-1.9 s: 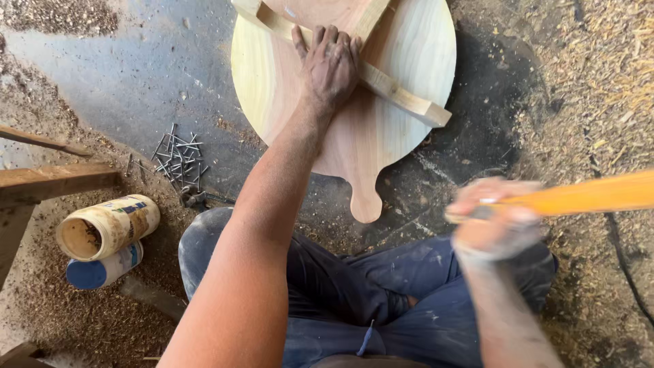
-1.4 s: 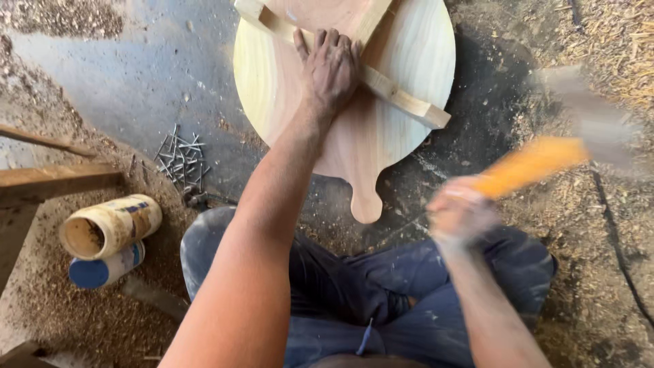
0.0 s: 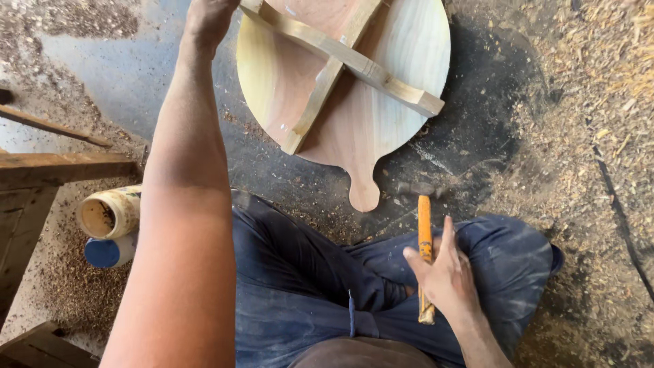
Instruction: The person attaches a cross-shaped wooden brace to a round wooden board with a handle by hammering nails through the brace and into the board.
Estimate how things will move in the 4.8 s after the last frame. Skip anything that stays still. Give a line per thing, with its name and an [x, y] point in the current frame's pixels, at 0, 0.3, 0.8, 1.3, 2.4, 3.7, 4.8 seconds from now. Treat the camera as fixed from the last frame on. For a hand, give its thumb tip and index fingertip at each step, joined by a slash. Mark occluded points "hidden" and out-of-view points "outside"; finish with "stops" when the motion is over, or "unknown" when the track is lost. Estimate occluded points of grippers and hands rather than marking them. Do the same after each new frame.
hammer with orange handle: [425, 240] [425, 240] [425, 240] [516, 195] [570, 166] [482, 123] [501, 129]
round wooden board with handle: [343, 66] [329, 63] [329, 59] [325, 54] [321, 45] [316, 33] [307, 27]
cross-shaped wooden brace: [339, 53] [327, 50] [322, 47] [322, 40] [316, 32] [302, 24] [290, 17]
right hand: [413, 249]/[459, 215] [407, 138]/[426, 112] [401, 171]/[432, 147] [490, 195]/[508, 178] [550, 154]/[537, 155] [454, 123]/[454, 122] [478, 121]/[485, 125]

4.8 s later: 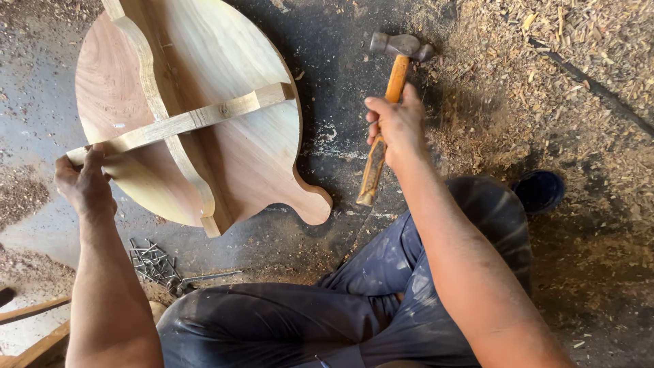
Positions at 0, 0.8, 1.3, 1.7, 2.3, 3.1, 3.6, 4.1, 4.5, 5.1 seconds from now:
hammer with orange handle: [390, 100] [382, 105] [382, 105] [382, 105] [390, 89] [296, 106] [289, 109] [334, 190] [345, 195] [414, 109]
round wooden board with handle: [191, 118] [193, 121] [182, 120] [196, 124] [215, 110] [215, 110] [215, 110] [210, 124] [205, 121] [215, 131]
cross-shaped wooden brace: [167, 127] [168, 130] [148, 133] [171, 131] [201, 105] [201, 105] [201, 105] [197, 121] [190, 122] [188, 136]
left hand: [97, 148]/[87, 155] [97, 151]/[70, 156] [91, 146]/[62, 153] [151, 102]/[142, 83] [187, 69]/[188, 62] [191, 66]/[172, 53] [194, 66]/[175, 55] [194, 76]/[161, 60] [185, 75]/[159, 54] [290, 88]/[271, 79]
right hand: [369, 103]/[385, 97] [307, 130]/[297, 89] [317, 97]/[308, 75] [379, 97]/[411, 78] [381, 119]/[385, 96] [282, 141]/[277, 126] [285, 134]/[279, 114] [334, 217]/[332, 201] [351, 211]/[353, 196] [393, 118]/[399, 113]

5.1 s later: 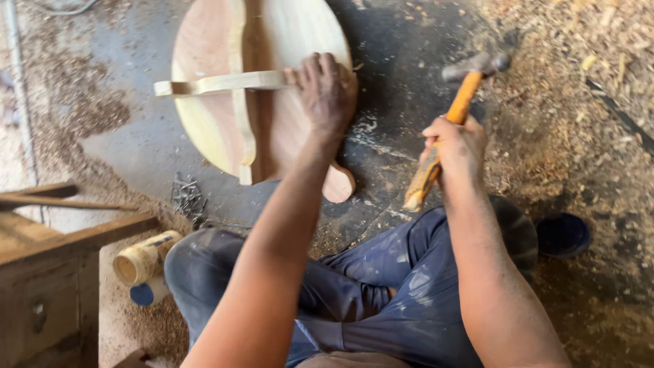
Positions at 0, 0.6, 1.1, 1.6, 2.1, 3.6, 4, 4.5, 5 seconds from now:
hammer with orange handle: [454, 119] [426, 103] [438, 96] [442, 100] [440, 94] [471, 123] [496, 90] [217, 96] [132, 121]
round wooden board with handle: [264, 87] [218, 111] stops
cross-shaped wooden brace: [238, 82] [188, 115] stops
steel nail: hidden hidden hidden hidden hidden hidden [126, 122] [140, 125] [140, 129]
left hand: [345, 68]/[329, 54] [264, 150]/[247, 140] [164, 201]/[163, 201] [177, 189]/[175, 188] [179, 190]/[188, 185] [156, 106]/[158, 104] [198, 99]/[193, 98] [207, 100]/[205, 97] [208, 97]/[206, 95]
right hand: [431, 122]/[439, 120] [413, 109]/[420, 113] [418, 101]/[422, 102] [427, 104]/[437, 106] [418, 102]/[433, 103] [463, 130]/[472, 125] [505, 110]/[511, 88] [257, 162]/[252, 98] [189, 146]/[133, 118]

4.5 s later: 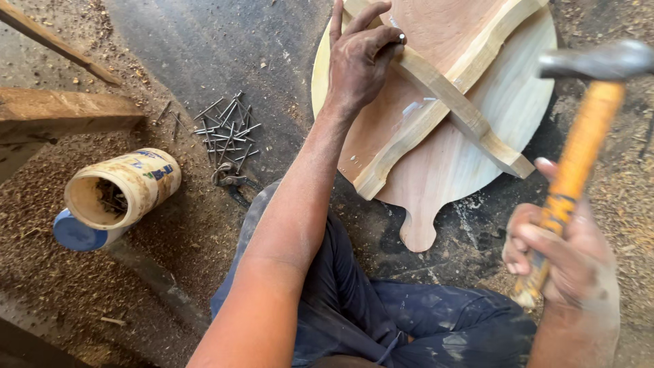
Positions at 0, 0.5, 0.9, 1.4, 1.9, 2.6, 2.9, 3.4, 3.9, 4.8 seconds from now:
hammer with orange handle: [572, 169] [475, 78] [469, 68] [488, 63] [480, 70] [568, 39] [434, 68] [542, 39] [554, 65] [455, 71]
steel nail: [402, 39] [394, 42] [391, 45] [391, 52] [388, 56] [383, 40] stops
left hand: [400, 44]/[402, 39] [404, 44]/[406, 41] [405, 48]/[406, 45] [407, 52]/[408, 48] [404, 52]/[406, 51] [369, 3]/outside [365, 4]/outside [370, 5]/outside [389, 12]/outside [386, 12]/[354, 2]
right hand: [526, 233]/[542, 167] [475, 155]/[495, 90] [479, 146]/[491, 92] [497, 147]/[509, 92] [492, 157]/[497, 101] [529, 132]/[586, 46] [457, 135]/[456, 81] [535, 151]/[581, 79] [546, 168]/[596, 98] [480, 155]/[492, 110]

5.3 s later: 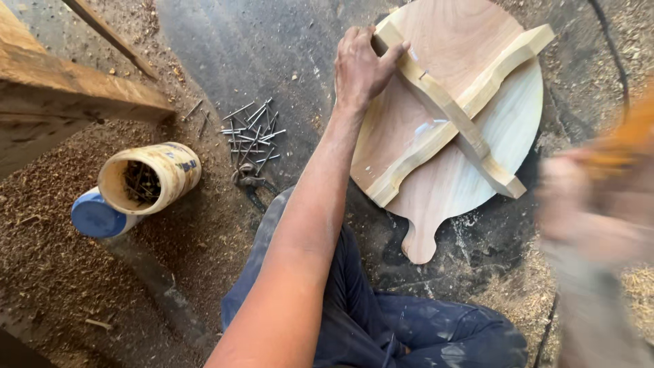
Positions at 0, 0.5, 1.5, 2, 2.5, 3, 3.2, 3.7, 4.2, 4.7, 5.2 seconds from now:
hammer with orange handle: [623, 143] [583, 118] [520, 78] [479, 95] [465, 113] [490, 68] [459, 72] [445, 117] [447, 97] [498, 60] [641, 29]
left hand: [407, 44]/[373, 29] [407, 45]/[374, 31] [406, 45]/[377, 33] [417, 52]/[388, 37] [414, 42]/[384, 29] [413, 41]/[383, 27] [412, 41]/[383, 23] [409, 45]/[383, 32] [410, 38]/[378, 17] [410, 38]/[380, 26] [413, 29]/[378, 14]
right hand: [502, 161]/[520, 111] [539, 177]/[573, 120] [502, 177]/[525, 128] [491, 168]/[505, 116] [480, 161]/[488, 110] [487, 166]/[493, 112] [485, 146]/[483, 88] [476, 162]/[466, 111] [483, 157]/[470, 109] [495, 172]/[486, 130] [496, 158]/[490, 101]

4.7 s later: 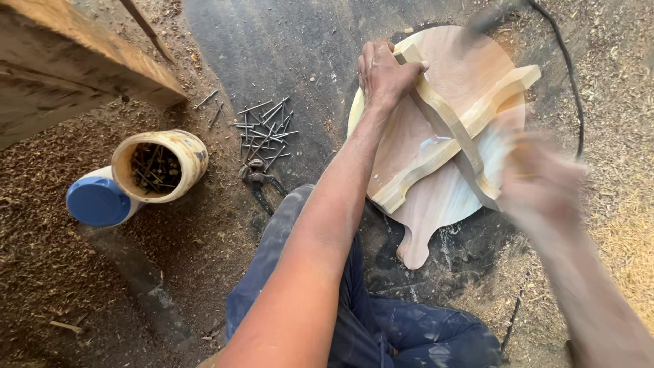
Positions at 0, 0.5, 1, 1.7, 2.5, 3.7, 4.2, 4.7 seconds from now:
hammer with orange handle: [501, 97] [628, 85] [490, 236] [411, 326] [403, 347] [385, 325] [382, 331] [386, 335]
left hand: [420, 69]/[392, 54] [424, 61]/[392, 44] [420, 55]/[396, 49] [399, 74]/[399, 50] [359, 87]/[352, 71] [267, 149]/[276, 138] [287, 142]/[286, 138] [418, 161]/[421, 157]
right hand: [495, 194]/[486, 157] [502, 182]/[498, 131] [489, 287]/[511, 251] [420, 364]/[418, 329] [399, 356]/[401, 328] [378, 328]/[385, 304] [376, 331]/[382, 306] [382, 334]/[386, 309]

